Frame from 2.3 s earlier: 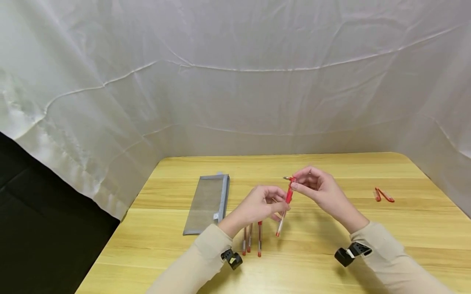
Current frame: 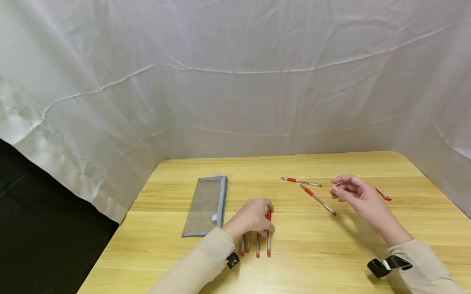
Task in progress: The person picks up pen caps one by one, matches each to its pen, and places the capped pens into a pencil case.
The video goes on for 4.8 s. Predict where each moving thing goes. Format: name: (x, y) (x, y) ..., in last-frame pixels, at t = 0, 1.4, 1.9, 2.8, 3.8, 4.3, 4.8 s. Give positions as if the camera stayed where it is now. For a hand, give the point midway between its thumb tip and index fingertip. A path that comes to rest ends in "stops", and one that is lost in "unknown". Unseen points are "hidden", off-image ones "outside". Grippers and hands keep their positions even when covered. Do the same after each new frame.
red gel pen: (269, 232) (269, 210) stops
left hand: (276, 222) (278, 218) (290, 211) (305, 208) (319, 202) (323, 203) (324, 207)
right hand: (334, 186) (347, 183) (357, 183) (384, 181) (390, 183) (384, 186) (376, 187)

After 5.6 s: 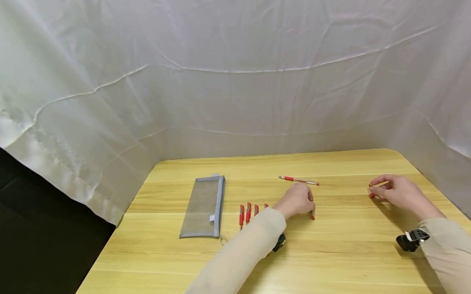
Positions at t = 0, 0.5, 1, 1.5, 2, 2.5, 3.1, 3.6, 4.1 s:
red gel pen: (311, 206) (302, 203) (301, 203) (301, 205) (297, 209) (292, 209) (287, 212) (281, 210) (276, 210)
red and clear pen cap: (371, 192) (372, 193) (370, 192) (368, 192) (360, 190) (354, 192) stops
left hand: (313, 205) (303, 209) (302, 211) (303, 206) (302, 205) (299, 207) (293, 211) (285, 210) (281, 209)
right hand: (371, 186) (371, 188) (370, 188) (369, 190) (364, 192) (356, 195) (353, 196) (353, 197) (349, 194)

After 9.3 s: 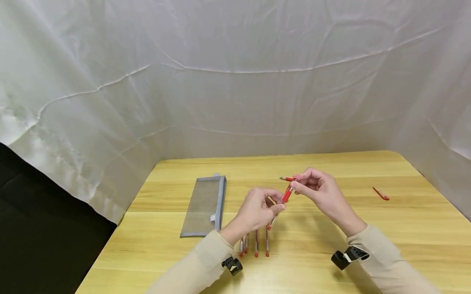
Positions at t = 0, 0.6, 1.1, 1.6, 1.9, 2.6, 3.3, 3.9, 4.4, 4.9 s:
red gel pen: (280, 207) (290, 211) (288, 214) (287, 217) (282, 219) (280, 219) (279, 226) (281, 229) (280, 231) (276, 233)
red and clear pen cap: (291, 187) (299, 188) (297, 191) (295, 195) (294, 196) (287, 195) (282, 203) (282, 205) (280, 205) (276, 210)
left hand: (287, 205) (295, 207) (293, 207) (292, 207) (291, 208) (287, 202) (285, 206) (287, 213) (283, 214) (277, 215)
right hand: (294, 184) (301, 184) (300, 187) (297, 190) (298, 189) (314, 184) (324, 186) (326, 186) stops

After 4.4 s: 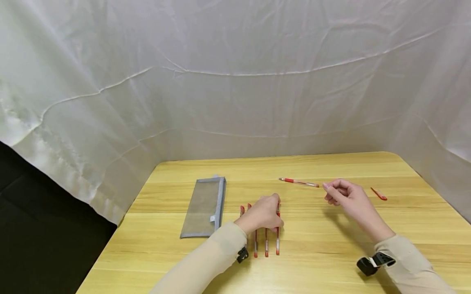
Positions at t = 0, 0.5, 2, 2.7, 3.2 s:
red gel pen: (278, 229) (274, 230) (274, 239) stops
left hand: (282, 214) (276, 215) (295, 200) (302, 191) (298, 186)
right hand: (326, 187) (326, 187) (346, 181) (369, 178) (382, 180)

